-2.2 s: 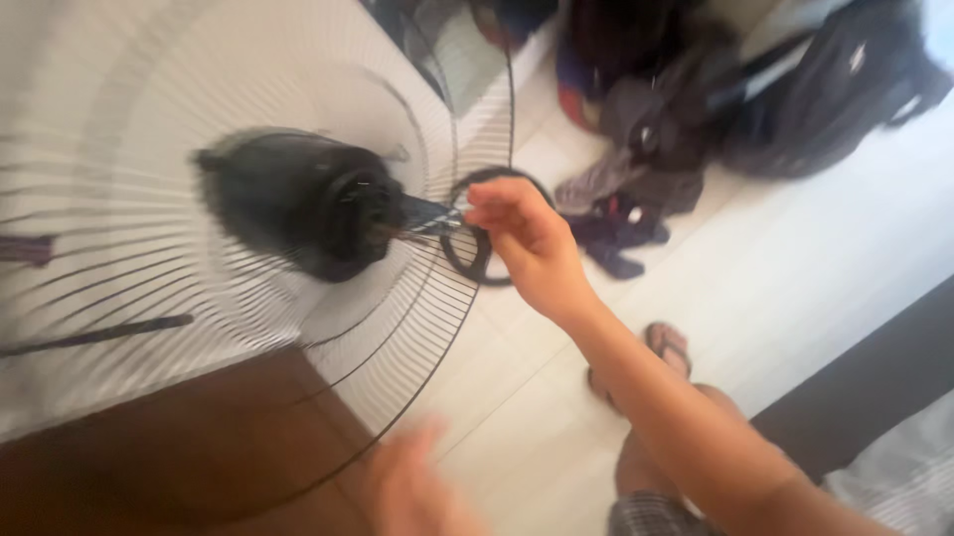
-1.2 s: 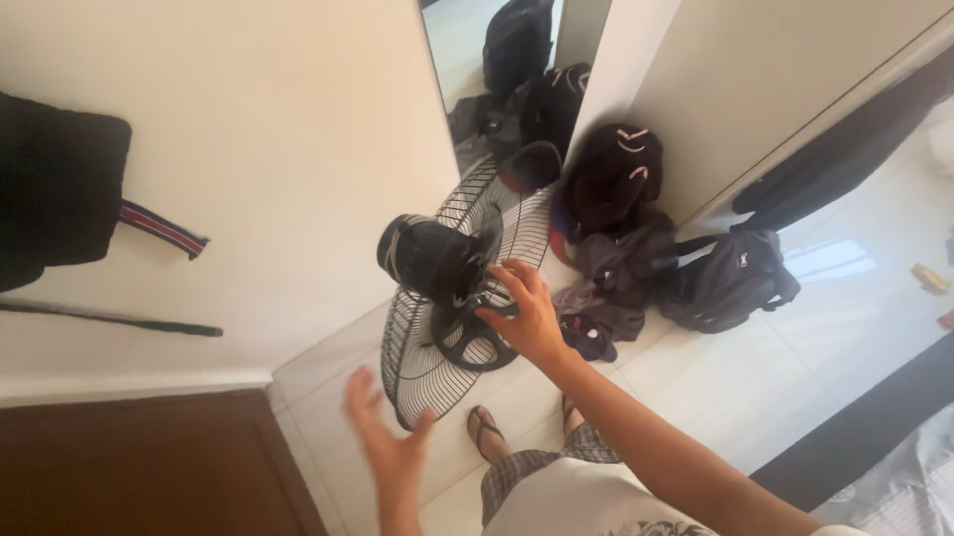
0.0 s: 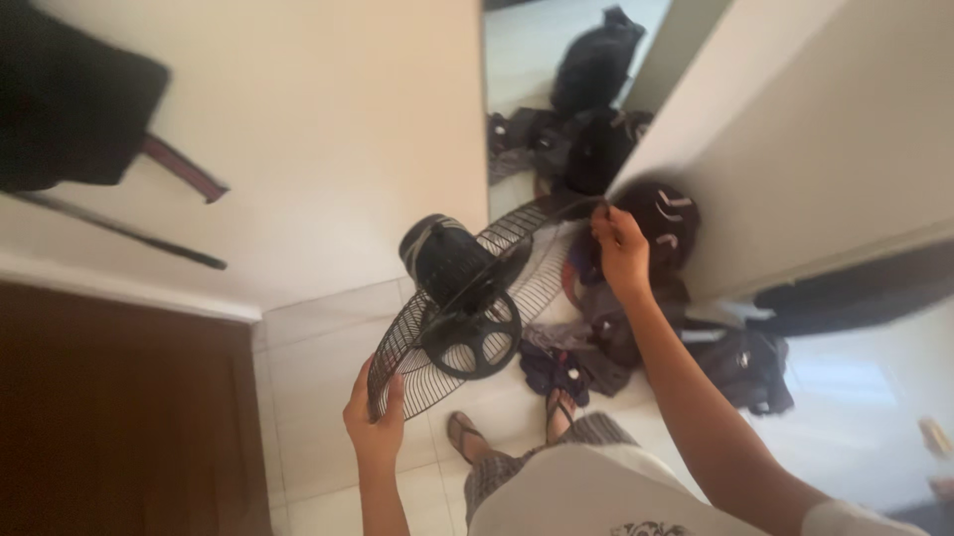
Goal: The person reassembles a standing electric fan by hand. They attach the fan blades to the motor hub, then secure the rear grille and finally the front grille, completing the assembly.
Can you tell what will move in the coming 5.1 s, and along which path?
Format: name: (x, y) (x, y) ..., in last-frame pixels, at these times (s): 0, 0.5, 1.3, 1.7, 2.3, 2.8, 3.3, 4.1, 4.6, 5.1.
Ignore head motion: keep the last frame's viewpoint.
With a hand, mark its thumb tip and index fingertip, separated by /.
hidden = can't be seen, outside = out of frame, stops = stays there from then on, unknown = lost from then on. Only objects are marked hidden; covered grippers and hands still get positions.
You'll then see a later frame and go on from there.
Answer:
black wire rear grille: (480, 301) (468, 310) (469, 319) (461, 317) (464, 316) (476, 316) (468, 310) (515, 279) stops
black standing fan body: (450, 265) (440, 280) (443, 286) (434, 285) (438, 281) (447, 281) (442, 277) (552, 263) stops
black grille lock nut: hidden hidden hidden hidden hidden hidden hidden (523, 275) (513, 292) (485, 281)
left hand: (396, 380)/(375, 359) (357, 382)/(351, 371) (365, 400)/(364, 388) (360, 398)/(358, 385) (361, 390)/(365, 381) (372, 396)/(370, 381) (362, 382)/(362, 372) (535, 315)/(518, 305) (516, 320)/(510, 317) (513, 322)/(507, 319)
right hand: (600, 222)/(598, 213) (579, 231)/(580, 216) (581, 245)/(573, 238) (575, 244)/(568, 239) (582, 244)/(574, 237) (592, 247)/(583, 239) (592, 246)/(586, 236) (548, 296)/(563, 257) (544, 300)/(556, 277) (545, 297)/(553, 287)

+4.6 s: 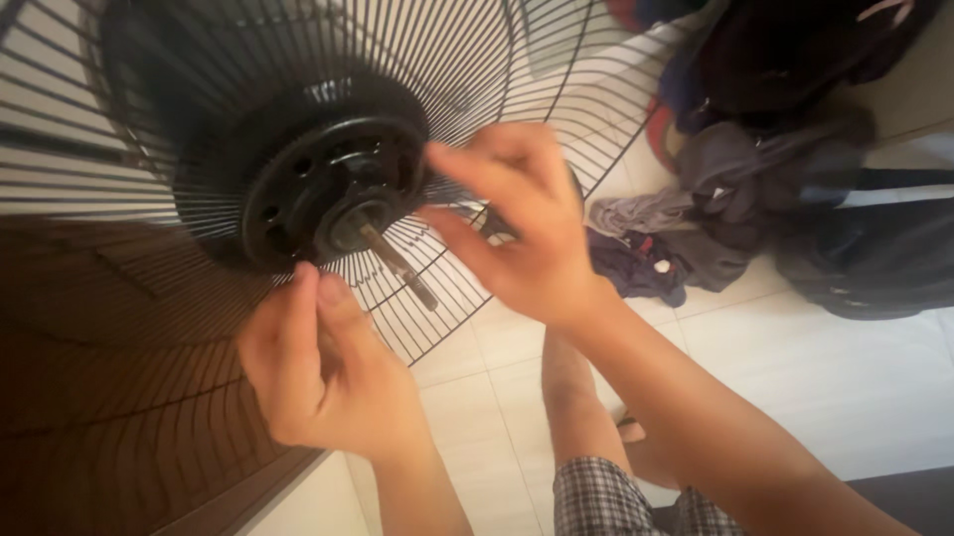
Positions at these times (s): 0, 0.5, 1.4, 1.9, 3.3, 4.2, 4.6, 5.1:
black wire rear grille: (320, 179) (320, 179) (320, 179) (560, 209) (455, 235) (453, 251) (458, 246) (452, 251)
black grille lock nut: (337, 194) (220, 164) (220, 164) hidden (482, 199) (488, 206) (492, 200) (487, 209)
left hand: (329, 284)/(312, 276) (331, 285)/(318, 273) (229, 497)/(120, 529) outside (428, 224)/(388, 273) (432, 231)/(392, 279) stops
right hand: (432, 217)/(442, 156) (453, 202)/(464, 179) (898, 58)/outside (697, 152)/(711, 116) (680, 178)/(658, 178) (503, 214)/(528, 244) (521, 202)/(531, 235) (537, 205)/(500, 246)

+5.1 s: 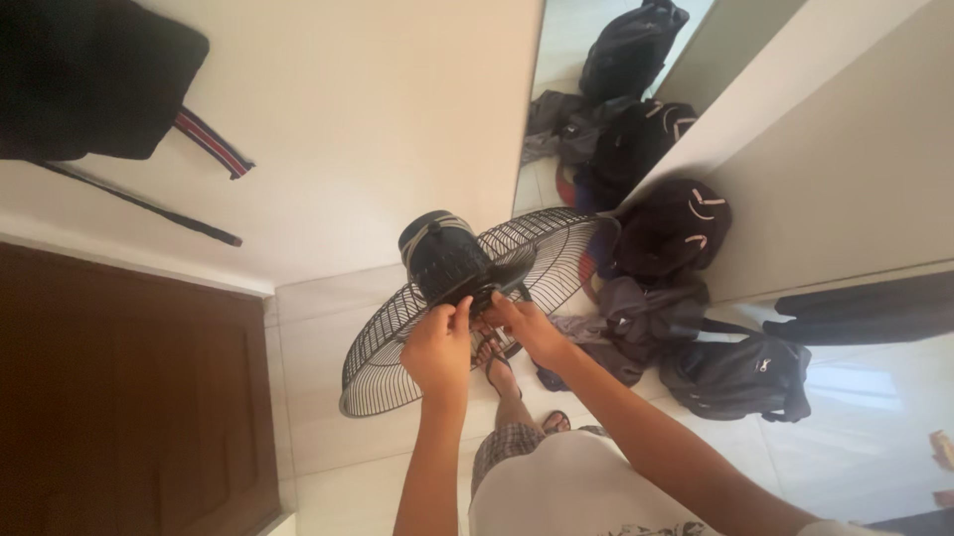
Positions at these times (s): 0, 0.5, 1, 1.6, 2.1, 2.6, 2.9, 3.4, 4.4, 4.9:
black wire rear grille: (474, 305) (467, 279) (467, 279) (467, 279) (466, 238) (445, 254) (427, 259) (443, 259) (442, 259) (434, 257)
black grille lock nut: (477, 301) (448, 247) stops
left hand: (467, 300)/(454, 315) (463, 286)/(454, 292) (450, 319)/(441, 311) (455, 344)/(455, 342) (447, 336)/(430, 339) (400, 377)/(364, 382) (360, 375)/(340, 368) (352, 349)/(329, 349) (337, 346)/(311, 345) (331, 338)/(306, 333)
right hand: (501, 295)/(484, 318) (549, 292)/(532, 285) (553, 300)/(551, 291) (557, 301)/(556, 281) (553, 289)/(561, 262) (586, 284)/(603, 256) (589, 209)/(612, 175) (597, 190)/(597, 174) (587, 217)/(590, 198) (589, 207)/(597, 188)

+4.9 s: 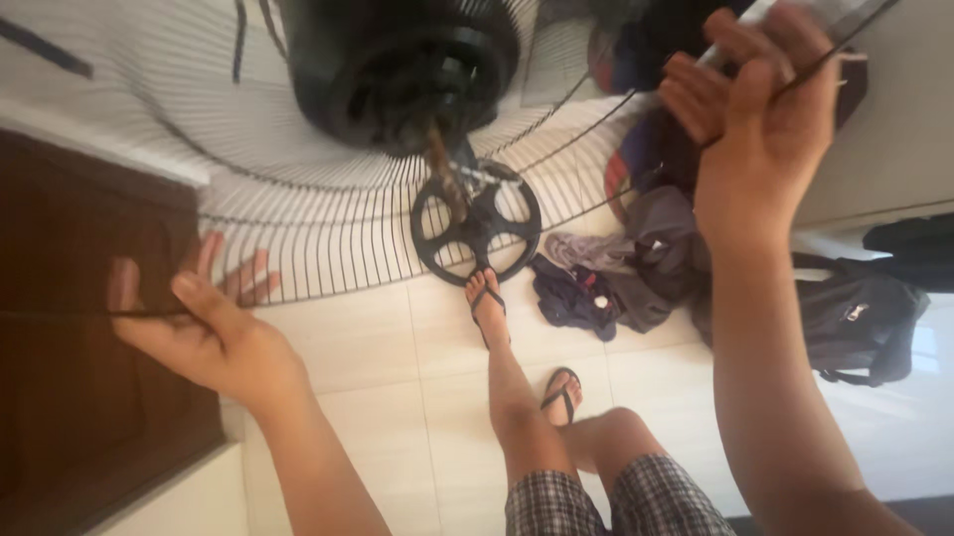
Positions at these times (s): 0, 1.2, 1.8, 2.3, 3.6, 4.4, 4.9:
black wire rear grille: (402, 119) outside outside (299, 255) (271, 208) (351, 209) (351, 209)
left hand: (171, 280)/(122, 264) (228, 530)/(247, 501) (102, 498)/outside outside outside (359, 384)/(400, 315) (387, 353)/(375, 317)
right hand: (757, 62)/(770, 26) (745, 326)/(753, 307) (878, 146)/(761, 107) outside (751, 246)/(727, 212) (596, 314)/(559, 289) (573, 313)/(560, 283)

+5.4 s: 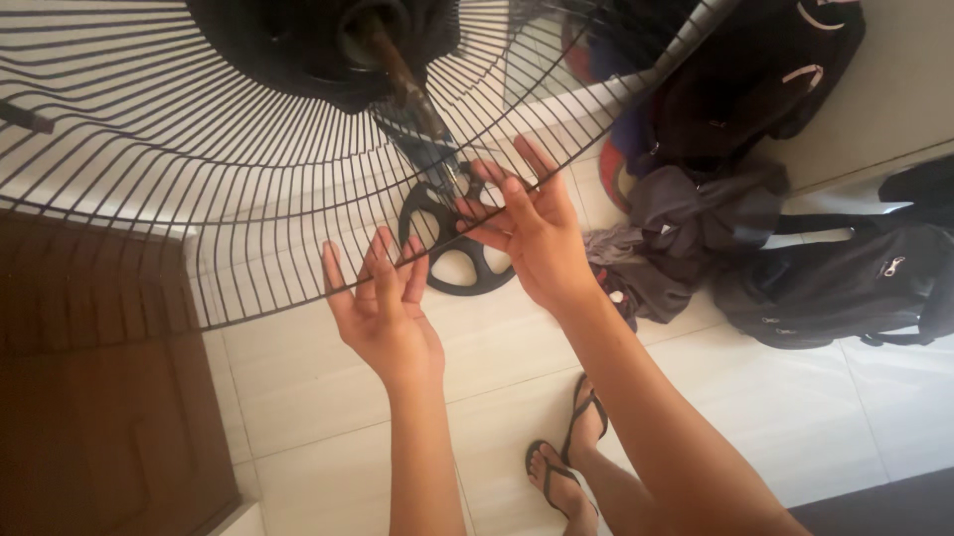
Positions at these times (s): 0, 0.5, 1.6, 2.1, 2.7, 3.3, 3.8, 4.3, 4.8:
black wire rear grille: (313, 112) (295, 126) (319, 135) (298, 136) outside stops
black grille lock nut: hidden hidden hidden hidden (159, 172) (206, 229) (224, 221) (254, 210) (262, 236)
left hand: (380, 264)/(327, 245) (379, 258)/(323, 237) (384, 251)/(335, 225) (389, 258)/(336, 227) (357, 486)/(358, 464) (217, 264)/(256, 242) (223, 254)/(254, 234) (232, 254)/(258, 237) (222, 295)/(253, 281)
right hand: (512, 181)/(515, 143) (511, 174)/(513, 147) (522, 169)/(522, 141) (526, 154)/(520, 135) (369, 318)/(370, 267) (100, 270)/(154, 210) (125, 257)/(173, 211) (153, 233)/(208, 214) (268, 224)/(297, 209)

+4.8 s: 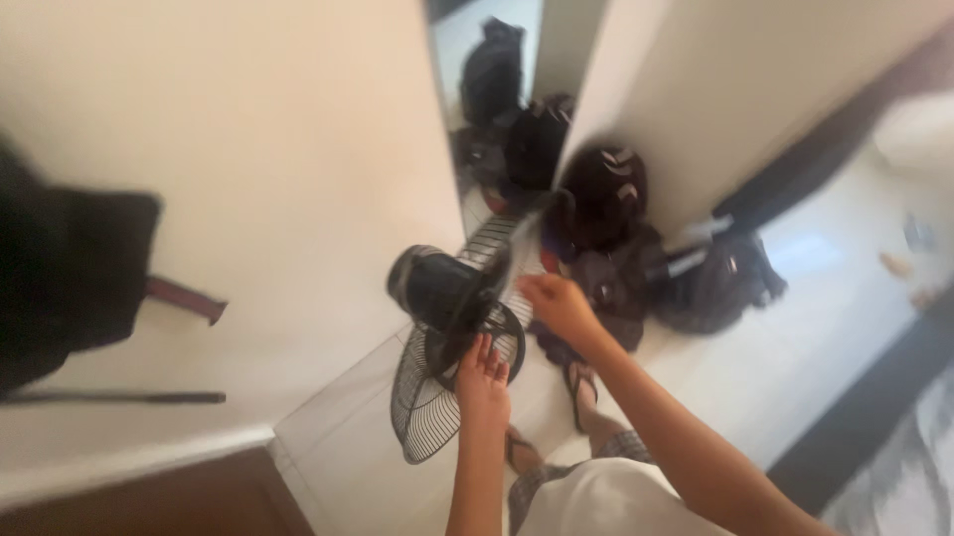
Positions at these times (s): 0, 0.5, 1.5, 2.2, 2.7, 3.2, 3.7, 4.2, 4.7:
dark three-blade fan propeller: hidden outside outside outside outside outside outside (916, 508) (838, 509)
small black blade cap: hidden hidden hidden outside outside outside (884, 508) hidden hidden
left hand: (474, 348)/(479, 340) (604, 362)/(641, 367) (856, 524)/(844, 524) (941, 532)/(930, 528) outside (882, 462)/(863, 446) (930, 499)/(881, 433) (919, 530)/(908, 490) outside/(827, 505)
right hand: (516, 289)/(514, 283) (751, 368)/(715, 359) outside outside (912, 524)/(918, 510) outside (932, 518)/(906, 495) (862, 486)/(901, 468) (870, 521)/(886, 491)

